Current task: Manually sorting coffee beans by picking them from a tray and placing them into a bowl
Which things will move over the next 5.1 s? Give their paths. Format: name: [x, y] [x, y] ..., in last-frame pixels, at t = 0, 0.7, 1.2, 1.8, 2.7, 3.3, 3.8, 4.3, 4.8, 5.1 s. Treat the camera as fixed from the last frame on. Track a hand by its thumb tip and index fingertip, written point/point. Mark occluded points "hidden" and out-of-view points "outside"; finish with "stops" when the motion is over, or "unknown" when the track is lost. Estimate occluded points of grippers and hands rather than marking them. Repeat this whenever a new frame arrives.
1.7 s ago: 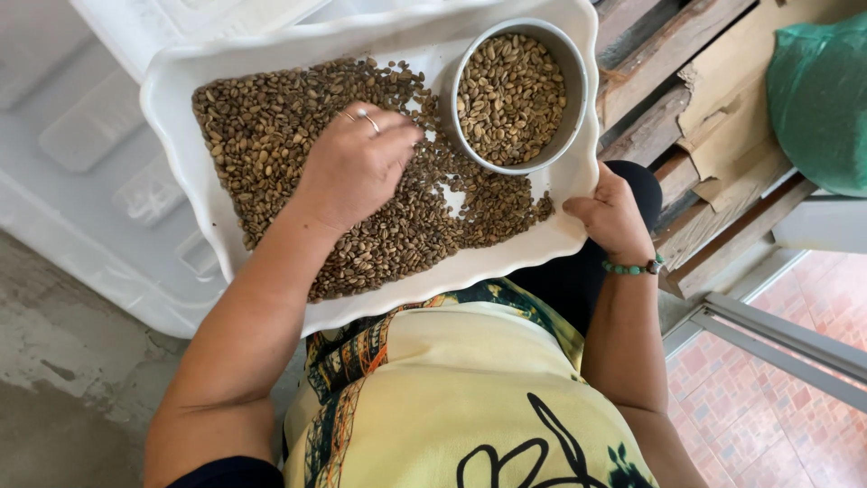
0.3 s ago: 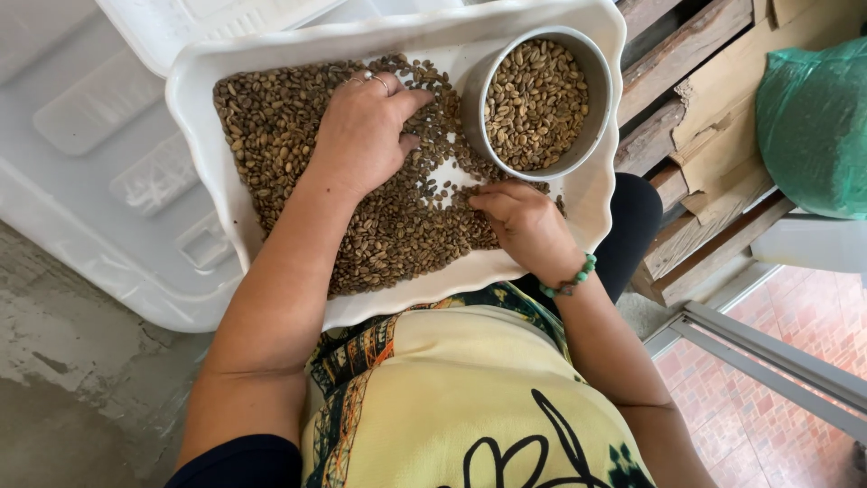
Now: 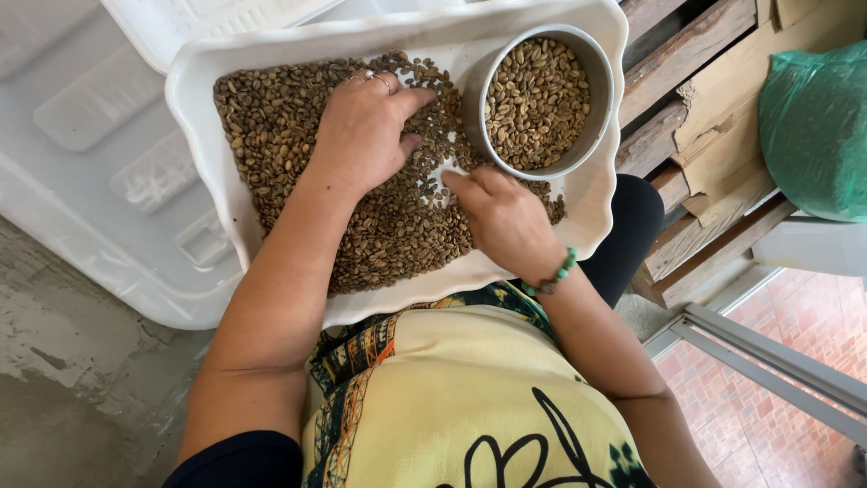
right hand: [471, 192]/[446, 173] [458, 181]/[425, 139] [447, 171]/[437, 166] [434, 185]/[443, 183] [466, 197]/[451, 181] [472, 202]/[463, 174] [465, 181]/[459, 172] [453, 178]/[457, 187] [456, 196]/[450, 205] [500, 238]/[509, 238]

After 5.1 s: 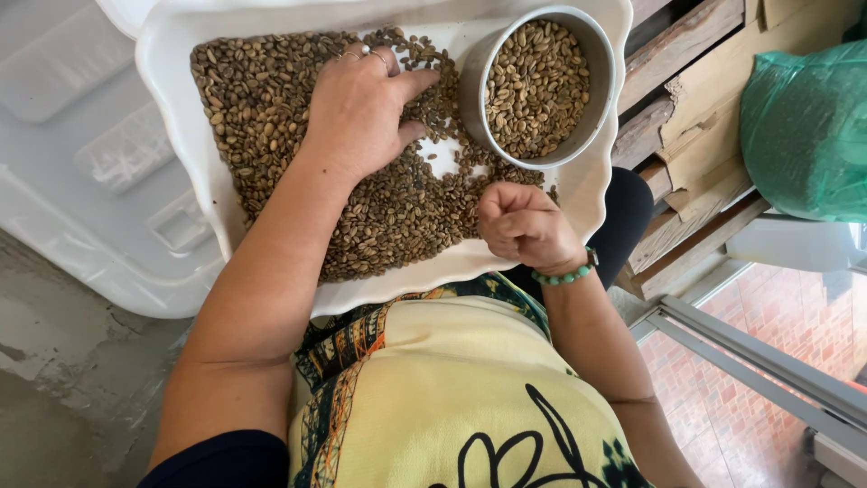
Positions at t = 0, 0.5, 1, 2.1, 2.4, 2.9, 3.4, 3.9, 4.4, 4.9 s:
right hand: [496, 226]/[505, 226] [478, 182]/[465, 172] [470, 171]/[465, 159] [483, 182]/[478, 196] [477, 174]/[466, 172] [459, 169]/[467, 181] [456, 178]/[462, 180] [516, 222]/[527, 226] [577, 135]/[569, 160] [577, 170]/[575, 193]

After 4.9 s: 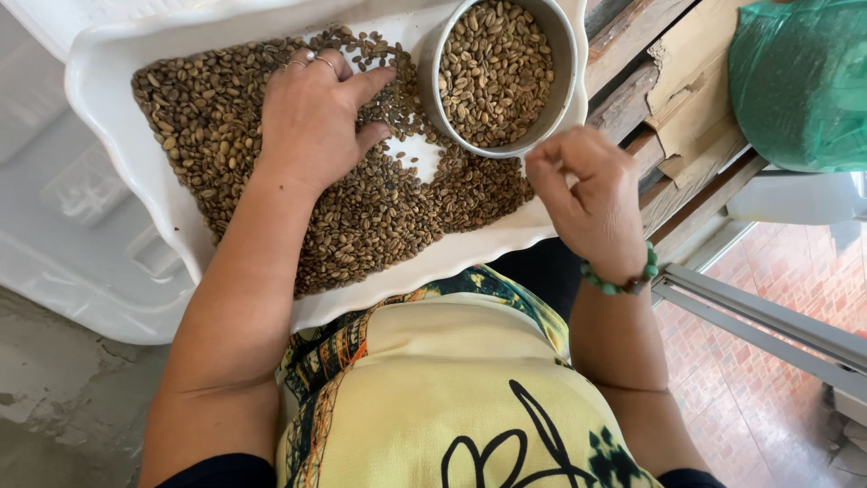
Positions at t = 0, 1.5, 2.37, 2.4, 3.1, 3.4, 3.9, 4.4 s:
right hand: [540, 153]/[541, 178] [510, 171]/[509, 171] [524, 179]/[519, 180] [524, 179]/[519, 180] [482, 189]/[489, 200] [500, 193]/[494, 198] [488, 176]/[481, 167] [478, 169]/[491, 189]

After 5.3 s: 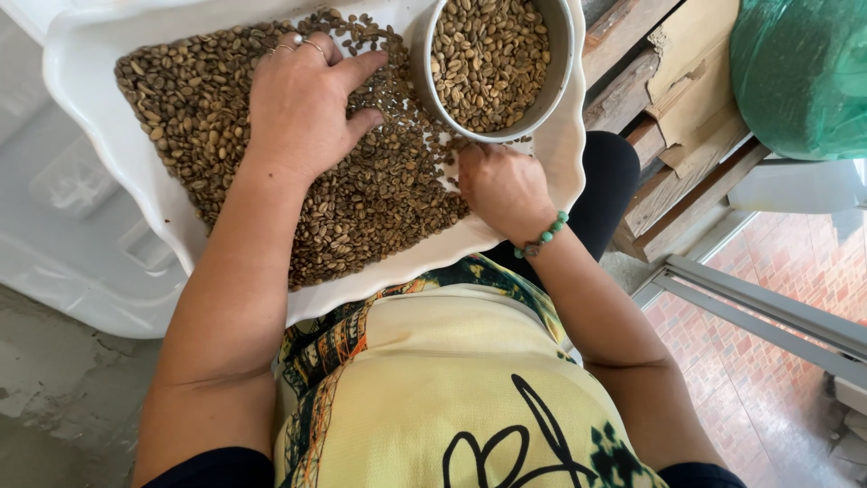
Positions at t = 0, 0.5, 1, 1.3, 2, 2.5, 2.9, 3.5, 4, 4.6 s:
right hand: [466, 157]/[473, 166] [461, 208]/[427, 177] [535, 412]/[516, 406] [535, 103]/[514, 121] [418, 171]/[402, 150] [413, 167]/[412, 173] [459, 179]/[458, 189] [418, 217]/[395, 192] [414, 170]/[413, 165] [474, 193]/[463, 177]

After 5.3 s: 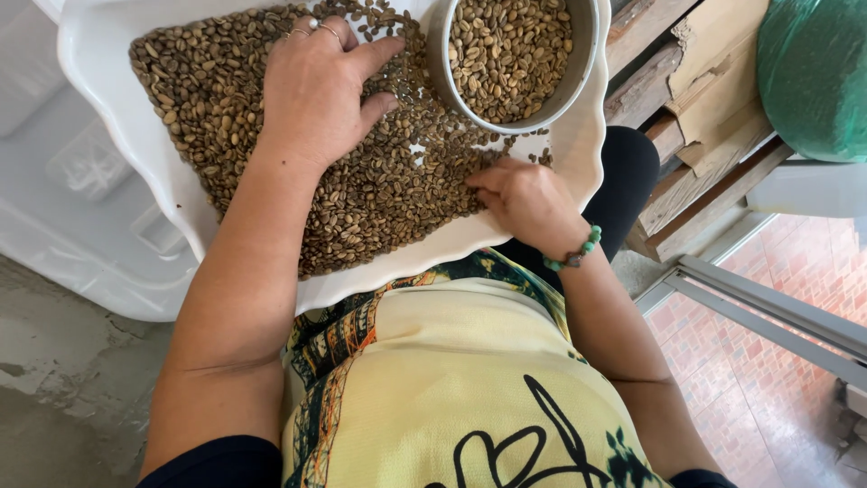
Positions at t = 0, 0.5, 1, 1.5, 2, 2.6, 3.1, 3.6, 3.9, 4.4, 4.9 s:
left hand: [397, 102]/[397, 38] [395, 98]/[397, 38] [397, 102]/[396, 36] [416, 136]/[398, 30] stops
right hand: [483, 192]/[469, 181] [476, 180]/[452, 169] [452, 187]/[427, 169] [449, 215]/[440, 212] [465, 179]/[443, 170] [458, 165]/[457, 178] [432, 185]/[437, 182] [477, 169]/[474, 177] [476, 174]/[471, 180] [501, 170]/[502, 181] [478, 185]/[463, 190]

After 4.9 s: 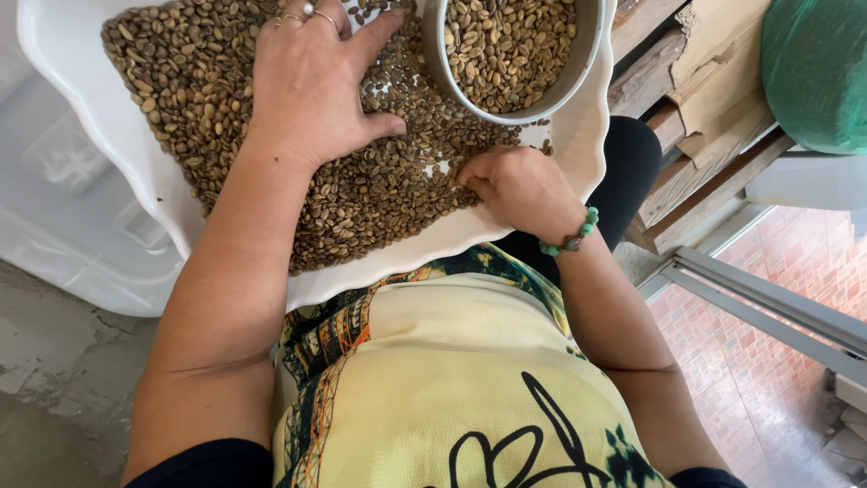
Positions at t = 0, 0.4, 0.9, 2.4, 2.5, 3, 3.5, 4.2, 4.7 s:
right hand: [475, 178]/[460, 183] [474, 175]/[465, 179] [461, 185]/[457, 189] [446, 176]/[447, 177] [450, 164]/[453, 177] [453, 173]/[457, 181] [441, 173]/[446, 186] [446, 172]/[426, 174] [451, 165]/[457, 178]

